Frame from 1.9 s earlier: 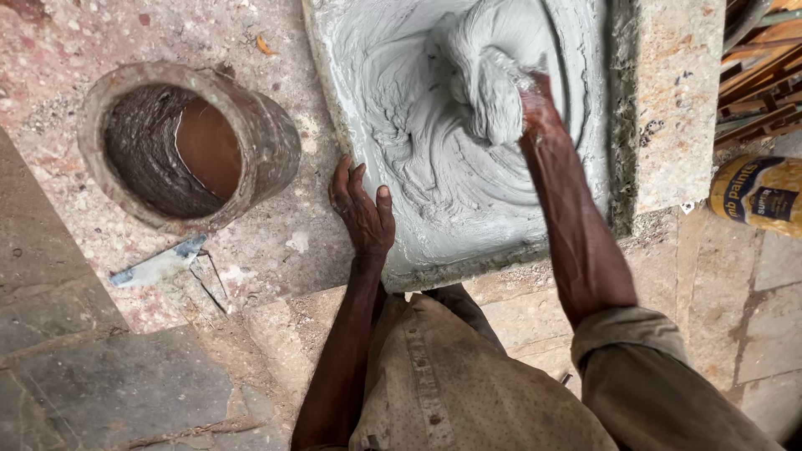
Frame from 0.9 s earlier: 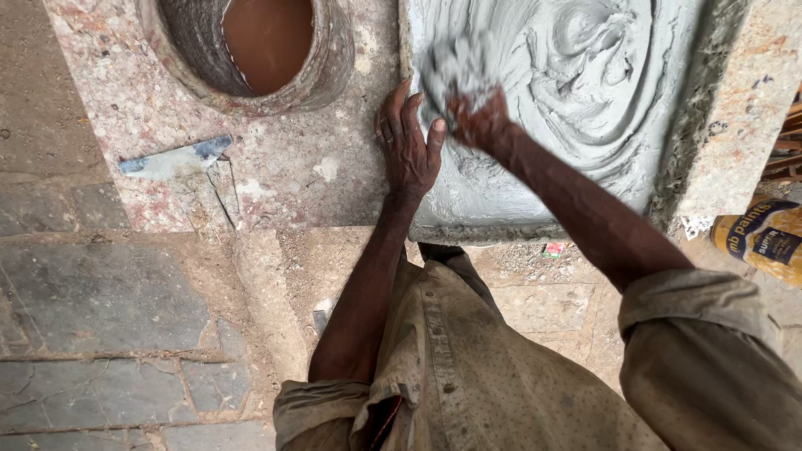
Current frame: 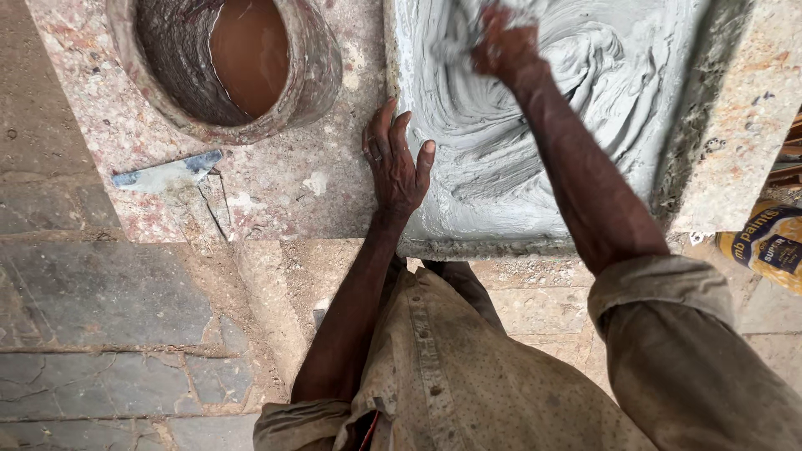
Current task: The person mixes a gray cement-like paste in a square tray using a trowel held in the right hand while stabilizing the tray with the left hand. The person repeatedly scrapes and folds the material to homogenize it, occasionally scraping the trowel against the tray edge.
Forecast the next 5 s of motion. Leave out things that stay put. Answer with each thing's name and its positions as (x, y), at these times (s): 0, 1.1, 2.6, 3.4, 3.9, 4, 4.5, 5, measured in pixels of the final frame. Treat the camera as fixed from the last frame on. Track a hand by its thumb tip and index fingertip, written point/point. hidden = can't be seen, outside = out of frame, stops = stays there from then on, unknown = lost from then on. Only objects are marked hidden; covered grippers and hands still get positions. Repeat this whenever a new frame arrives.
right hand: (447, 51)/(472, 20) outside (548, 23)/(568, 11) outside (590, 47)/outside (557, 6)/outside (440, 151)/(442, 119) (587, 81)/(611, 42)

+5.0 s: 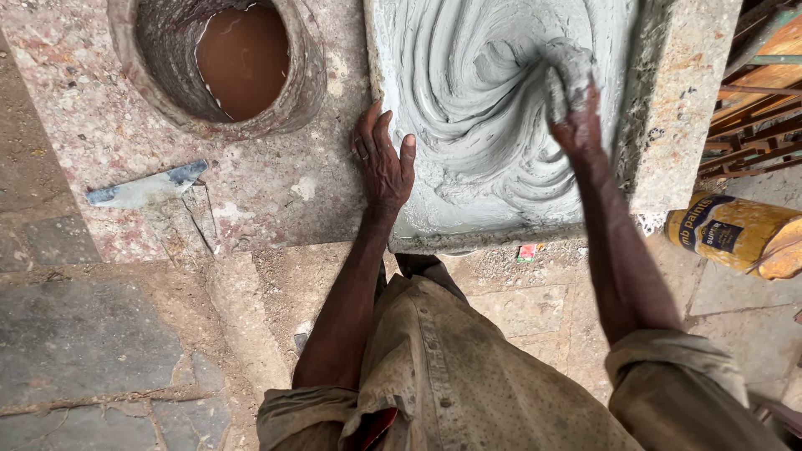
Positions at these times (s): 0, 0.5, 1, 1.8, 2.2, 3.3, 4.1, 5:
left hand: (411, 136)/(388, 107) (411, 124)/(388, 96) (401, 142)/(375, 112) (381, 212)/(361, 188) (383, 209)/(357, 184) (202, 214)/(162, 209) (212, 211)/(143, 199) unknown
right hand: (541, 86)/(557, 52) (587, 96)/(560, 95) (671, 8)/(658, 1) (624, 67)/(574, 27) (619, 64)/(576, 43) (719, 39)/(687, 29) (662, 60)/(638, 61) (580, 118)/(569, 97)

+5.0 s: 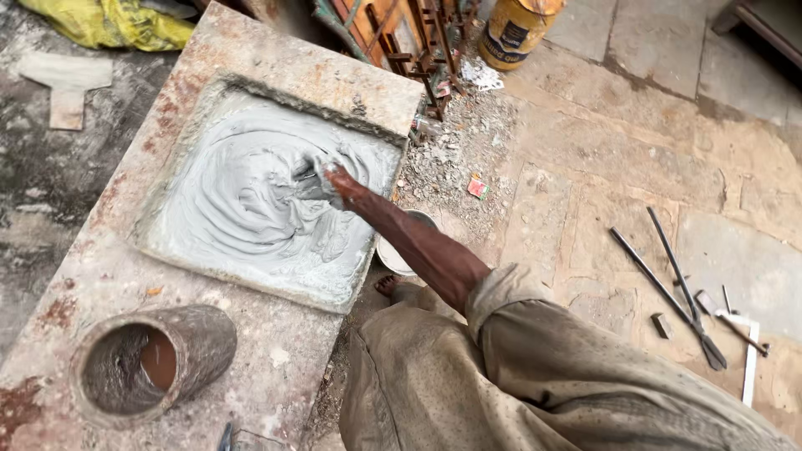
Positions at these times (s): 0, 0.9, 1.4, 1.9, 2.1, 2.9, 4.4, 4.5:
T-shaped metal putty scraper: hidden (264, 393) (328, 258) (346, 222) (344, 227) (349, 229) (318, 233) (318, 233)
right hand: (298, 158)/(292, 156) (293, 132)/(295, 148) (303, 147)/(288, 154) (305, 163)/(289, 176) (297, 171)/(280, 187) (305, 160)/(276, 182) (317, 143)/(266, 166) (323, 142)/(271, 162)

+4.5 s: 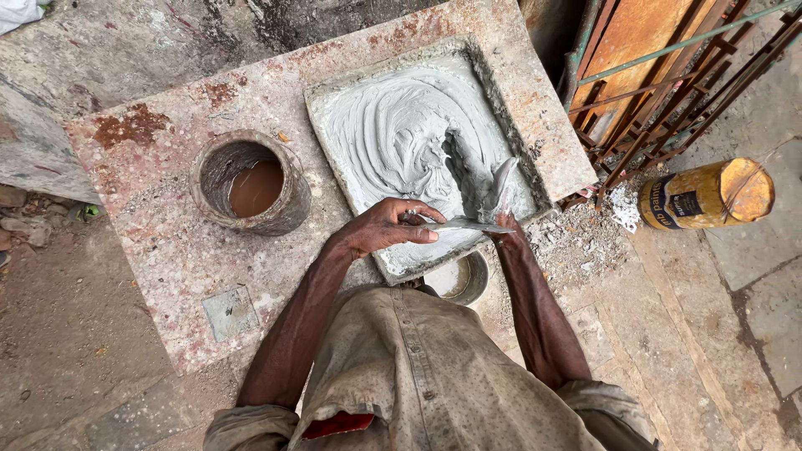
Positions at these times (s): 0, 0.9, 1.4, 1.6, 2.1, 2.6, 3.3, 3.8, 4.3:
T-shaped metal putty scraper: (460, 224) (444, 204) (421, 176) (418, 165) (424, 201) (423, 203) (405, 182) (422, 198) (404, 180)
left hand: (433, 241)/(441, 224) (418, 221)/(425, 204) (401, 193)/(406, 183) (395, 183)/(400, 172) (407, 214)/(414, 202) (403, 216)/(410, 205) (387, 203)/(395, 192) (405, 216)/(410, 199) (389, 206)/(391, 189)
right hand: (514, 162)/(454, 138) (498, 185)/(448, 161) (478, 178)/(437, 161) (484, 170)/(442, 157) (522, 108)/(474, 94) (491, 123)/(440, 123) (508, 108)/(459, 100) (496, 116)/(441, 115) (497, 142)/(462, 134)

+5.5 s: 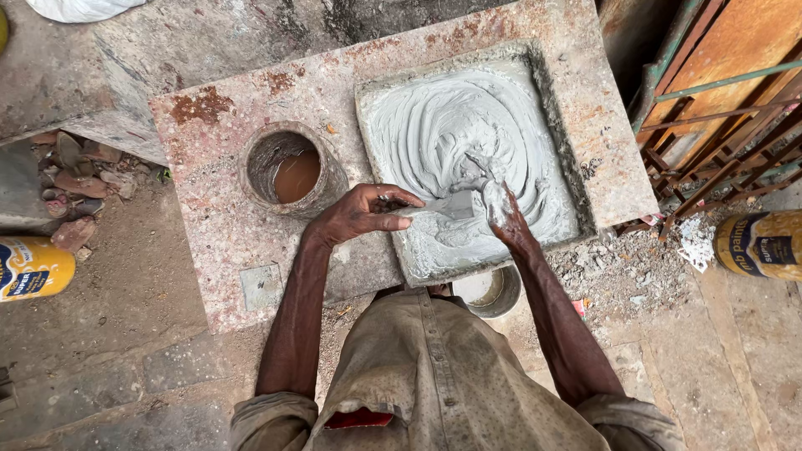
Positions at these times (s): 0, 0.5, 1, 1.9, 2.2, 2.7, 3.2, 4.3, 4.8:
T-shaped metal putty scraper: (451, 207) (407, 167) (478, 162) (563, 253) (539, 218) (531, 270) (528, 316) (567, 298) (518, 246)
left hand: (405, 224)/(417, 204) (387, 212)/(383, 183) (421, 190)/(453, 181) (491, 268)/(524, 265) (457, 205)/(490, 224) (464, 249)/(489, 248) (457, 285)/(482, 294) (497, 300)/(531, 283) (475, 269)/(484, 241)
right hand: (489, 197)/(468, 171) (539, 107)/(497, 93) (560, 159)/(484, 157) (576, 176)/(517, 184) (602, 210)/(540, 194) (613, 247)/(543, 227) (607, 263)/(527, 233) (624, 256)/(553, 173) (591, 188)/(593, 144)

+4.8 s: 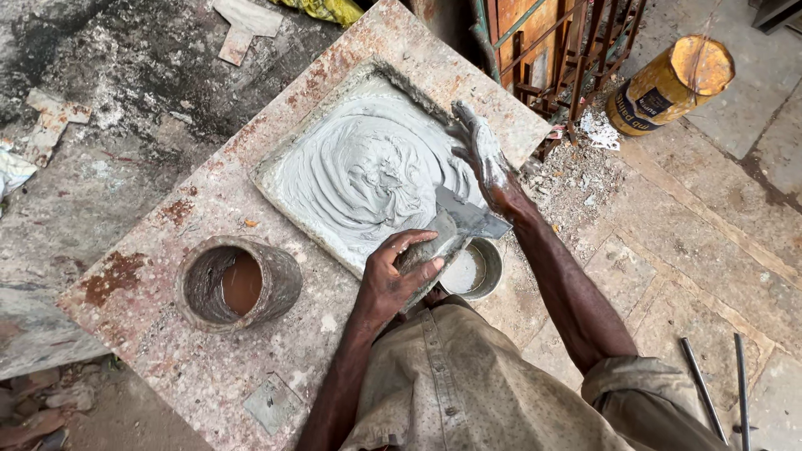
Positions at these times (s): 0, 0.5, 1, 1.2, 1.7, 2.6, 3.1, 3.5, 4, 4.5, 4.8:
T-shaped metal putty scraper: (459, 223) (406, 201) (460, 231) (457, 232) (444, 221) (459, 231) (413, 208) (437, 224) (395, 200) (421, 212) (395, 200)
left hand: (438, 264)/(430, 236) (389, 247)/(387, 222) (444, 267)/(437, 244) (446, 271)/(436, 245) (421, 263)/(419, 237) (443, 265)/(440, 244) (400, 246)/(399, 226) (424, 265)/(415, 240) (389, 241)/(384, 221) (411, 250)/(407, 230) (394, 238)/(388, 218)
right hand: (482, 144)/(463, 109) (447, 176)/(443, 134) (517, 136)/(471, 103) (510, 148)/(459, 117) (468, 186)/(437, 156) (535, 127)/(477, 105) (489, 155)/(446, 136) (457, 178)/(452, 140) (438, 184)/(451, 137) (433, 180)/(458, 134) (431, 172)/(462, 123)

